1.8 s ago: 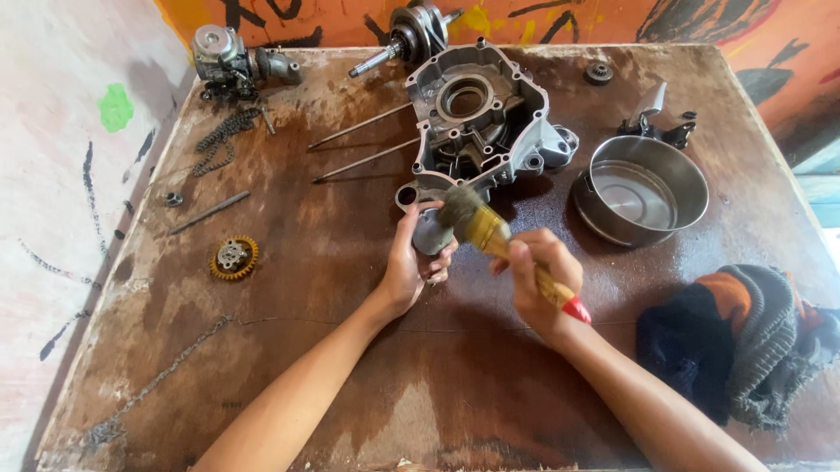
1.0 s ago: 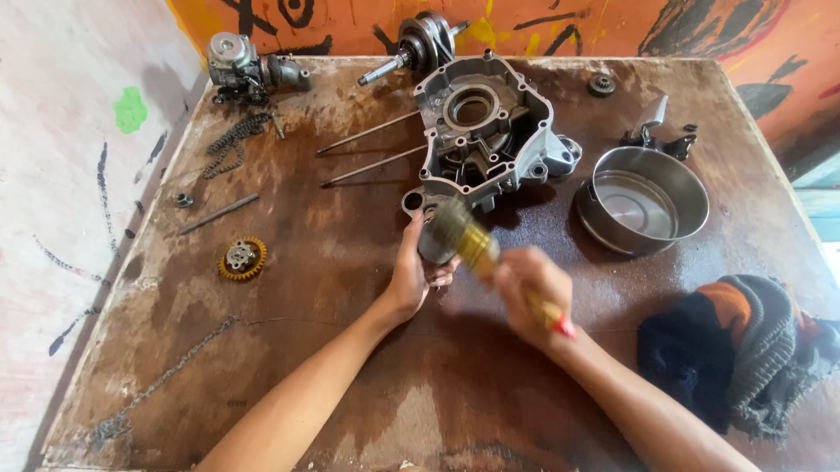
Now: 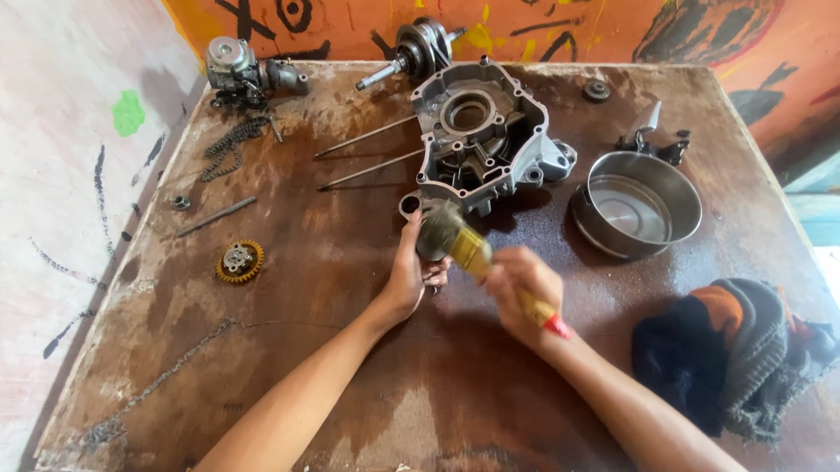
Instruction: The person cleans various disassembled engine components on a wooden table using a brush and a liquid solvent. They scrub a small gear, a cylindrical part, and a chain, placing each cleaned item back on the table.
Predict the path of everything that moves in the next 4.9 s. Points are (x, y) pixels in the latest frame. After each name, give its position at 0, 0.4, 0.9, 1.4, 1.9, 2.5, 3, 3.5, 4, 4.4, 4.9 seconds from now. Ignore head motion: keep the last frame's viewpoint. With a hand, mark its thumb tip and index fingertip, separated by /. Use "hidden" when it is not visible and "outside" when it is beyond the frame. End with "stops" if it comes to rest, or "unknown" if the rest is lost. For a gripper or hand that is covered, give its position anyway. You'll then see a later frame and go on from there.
paintbrush with red-tipped wooden handle: (496, 275) (507, 267) (495, 283) (495, 290) (490, 292) (507, 276) (509, 264) (512, 266) (514, 267) (493, 302) (497, 306)
left hand: (412, 216)/(445, 240) (415, 219)/(449, 219) (397, 210)/(447, 236) (400, 214)/(441, 224) (407, 213)/(445, 224) (416, 212)/(451, 212) (416, 218)/(440, 218) (421, 218)/(445, 215) (425, 220)/(446, 223) (425, 224)/(453, 238) (403, 216)/(451, 238)
right hand: (502, 262)/(506, 264) (495, 273)/(499, 271) (480, 291)/(493, 290) (488, 291)/(493, 292) (483, 294)/(493, 289) (503, 274)/(505, 275) (511, 262)/(511, 259) (512, 264)/(510, 267) (510, 274)/(510, 272) (498, 288)/(506, 290) (499, 290)/(509, 291)

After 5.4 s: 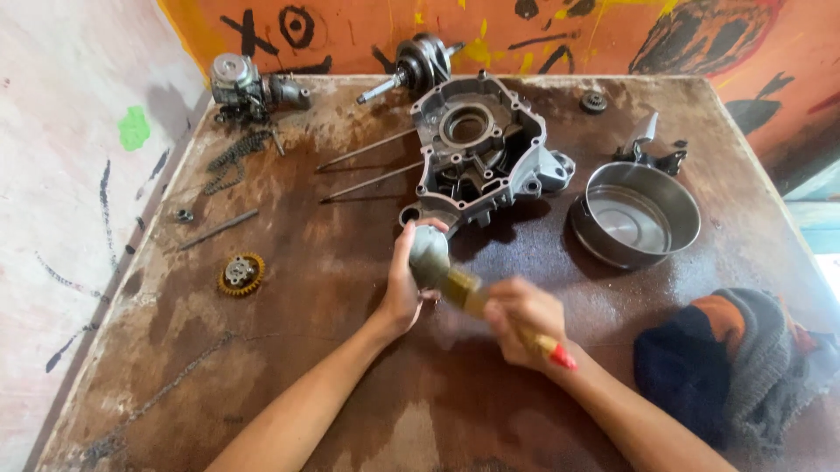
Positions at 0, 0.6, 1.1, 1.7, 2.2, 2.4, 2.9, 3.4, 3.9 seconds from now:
paintbrush with red-tipped wooden handle: (491, 311) (502, 287) (507, 291) (506, 302) (507, 294) (518, 279) (516, 285) (506, 286) (509, 288)
left hand: (406, 225)/(441, 229) (405, 221)/(442, 230) (407, 219)/(432, 251) (407, 221)/(437, 248) (408, 222)/(447, 238) (414, 224)/(445, 250) (412, 218)/(451, 226) (416, 225)/(454, 240) (418, 235)/(452, 210)
right hand: (497, 288)/(503, 291) (493, 297)/(500, 299) (498, 297)/(510, 303) (506, 285)/(516, 290) (510, 278)/(518, 281) (509, 272)/(514, 277) (510, 283)/(515, 289) (509, 284)/(509, 285) (513, 272)/(516, 278)

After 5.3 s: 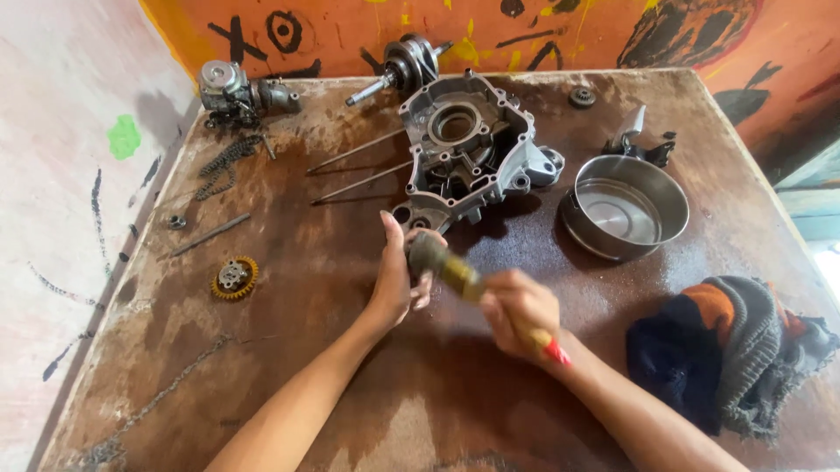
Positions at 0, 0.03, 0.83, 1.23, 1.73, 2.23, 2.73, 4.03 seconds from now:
paintbrush with red-tipped wooden handle: (488, 298) (490, 293) (666, 195) (653, 183) (485, 261) (491, 268) stops
left hand: (384, 220)/(440, 247) (383, 218)/(440, 243) (430, 235)/(447, 238) (381, 212)/(445, 251) (392, 213)/(442, 245) (385, 218)/(446, 232) (394, 217)/(452, 248) (409, 215)/(446, 233)
right hand: (479, 308)/(489, 309) (486, 297)/(495, 300) (660, 162)/(674, 170) (668, 152)/(665, 178) (475, 265)/(488, 281) (483, 270)/(490, 279) stops

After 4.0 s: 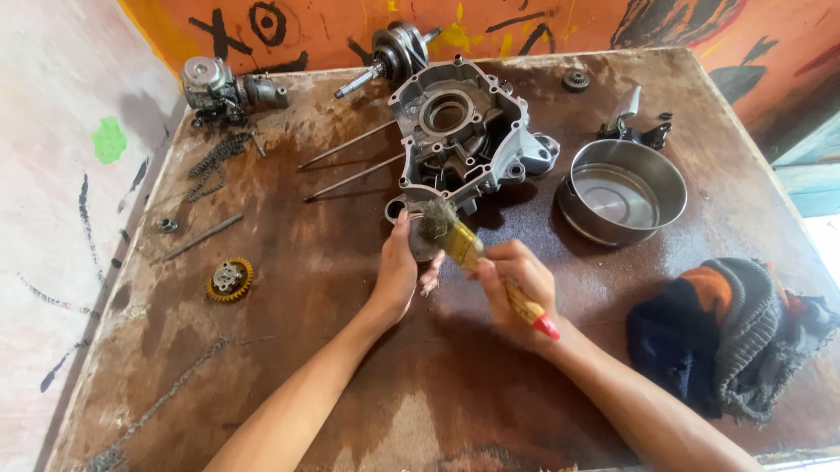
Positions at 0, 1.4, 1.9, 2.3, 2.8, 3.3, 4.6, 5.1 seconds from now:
paintbrush with red-tipped wooden handle: (490, 270) (485, 293) (482, 309) (494, 283) (483, 289) (474, 301) (491, 283) (495, 282)
left hand: (402, 214)/(439, 231) (393, 219)/(435, 215) (406, 222)/(445, 225) (431, 234)/(444, 223) (408, 217)/(423, 227) (403, 216)/(429, 223) (395, 219)/(433, 223) (412, 224)/(436, 248)
right hand: (481, 272)/(490, 280) (492, 270)/(495, 278) (486, 290)/(495, 295) (494, 277)/(502, 284) (481, 281)/(490, 286) (479, 286)/(488, 290) (484, 283)/(492, 290) (486, 277)/(495, 285)

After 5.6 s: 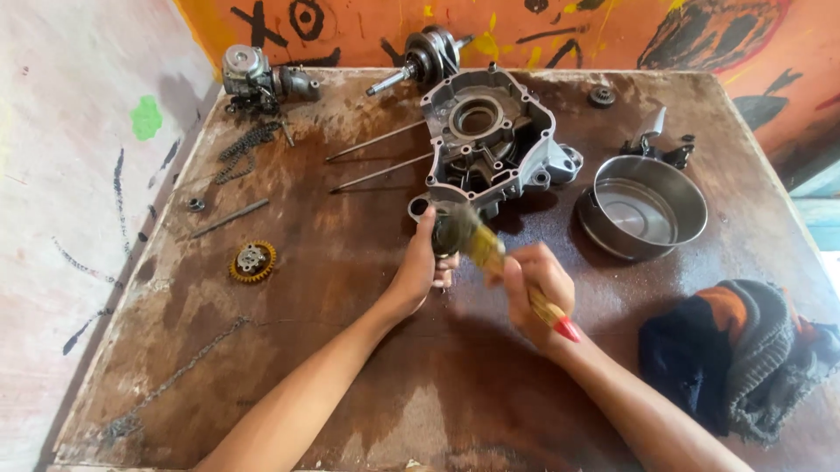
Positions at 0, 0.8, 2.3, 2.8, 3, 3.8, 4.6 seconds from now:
paintbrush with red-tipped wooden handle: (508, 273) (479, 242) (281, 166) (268, 151) (277, 147) (694, 197) (523, 261)
round grey metal cap: (444, 236) (418, 233) (239, 192) stops
dark metal timing chain: (244, 146) (244, 146) (241, 143) (244, 148) (251, 148) (435, 264) (468, 269)
left hand: (428, 210)/(452, 243) (402, 206)/(429, 213) (252, 161)/(226, 135) (245, 157)/(236, 157) (250, 164)/(235, 151) (457, 210)/(479, 226) (457, 230)/(491, 230)
right hand: (500, 274)/(508, 284) (463, 220)/(472, 231) (229, 140)/(271, 153) (218, 127)/(266, 148) (236, 126)/(273, 134) (682, 167)/(701, 194) (530, 247)/(538, 254)

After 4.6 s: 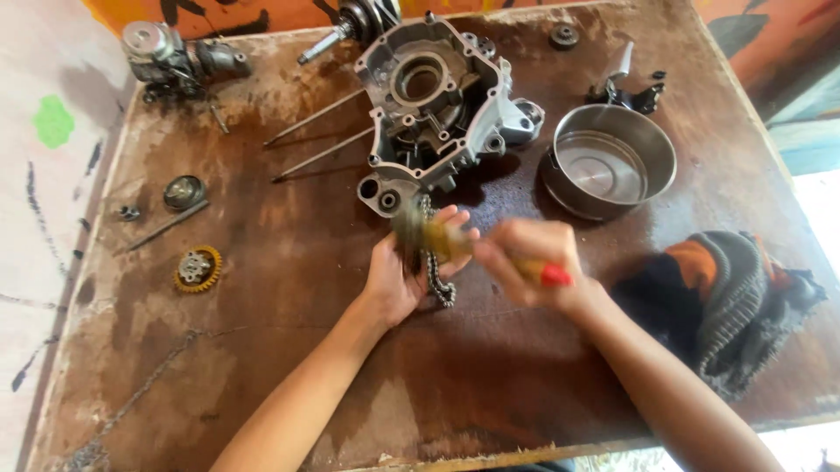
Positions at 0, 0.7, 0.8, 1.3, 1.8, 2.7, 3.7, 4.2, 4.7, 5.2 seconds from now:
paintbrush with red-tipped wooden handle: (483, 250) (496, 262) (486, 257) (487, 270) (478, 275) (490, 282) (484, 284) (504, 277) (490, 271) (499, 255)
dark metal timing chain: (432, 260) (425, 262) (425, 262) (419, 264) (418, 264) (416, 259) (415, 257) (416, 264) (412, 274) (410, 274)
left hand: (415, 219)/(453, 214) (400, 217)/(437, 211) (400, 221)/(438, 212) (398, 220)/(434, 212) (398, 216)/(441, 207) (397, 215)/(440, 204) (396, 216)/(439, 202) (409, 229)/(418, 188) (389, 215)/(427, 198) (368, 213)/(436, 214)
right hand: (488, 236)/(498, 241) (502, 266)/(520, 280) (505, 238)/(513, 259) (502, 244)/(508, 263) (507, 252)/(508, 264) (496, 272)/(508, 284) (504, 255)/(503, 264) (536, 250)/(531, 264) (514, 252)/(519, 260) (514, 247)/(514, 253)

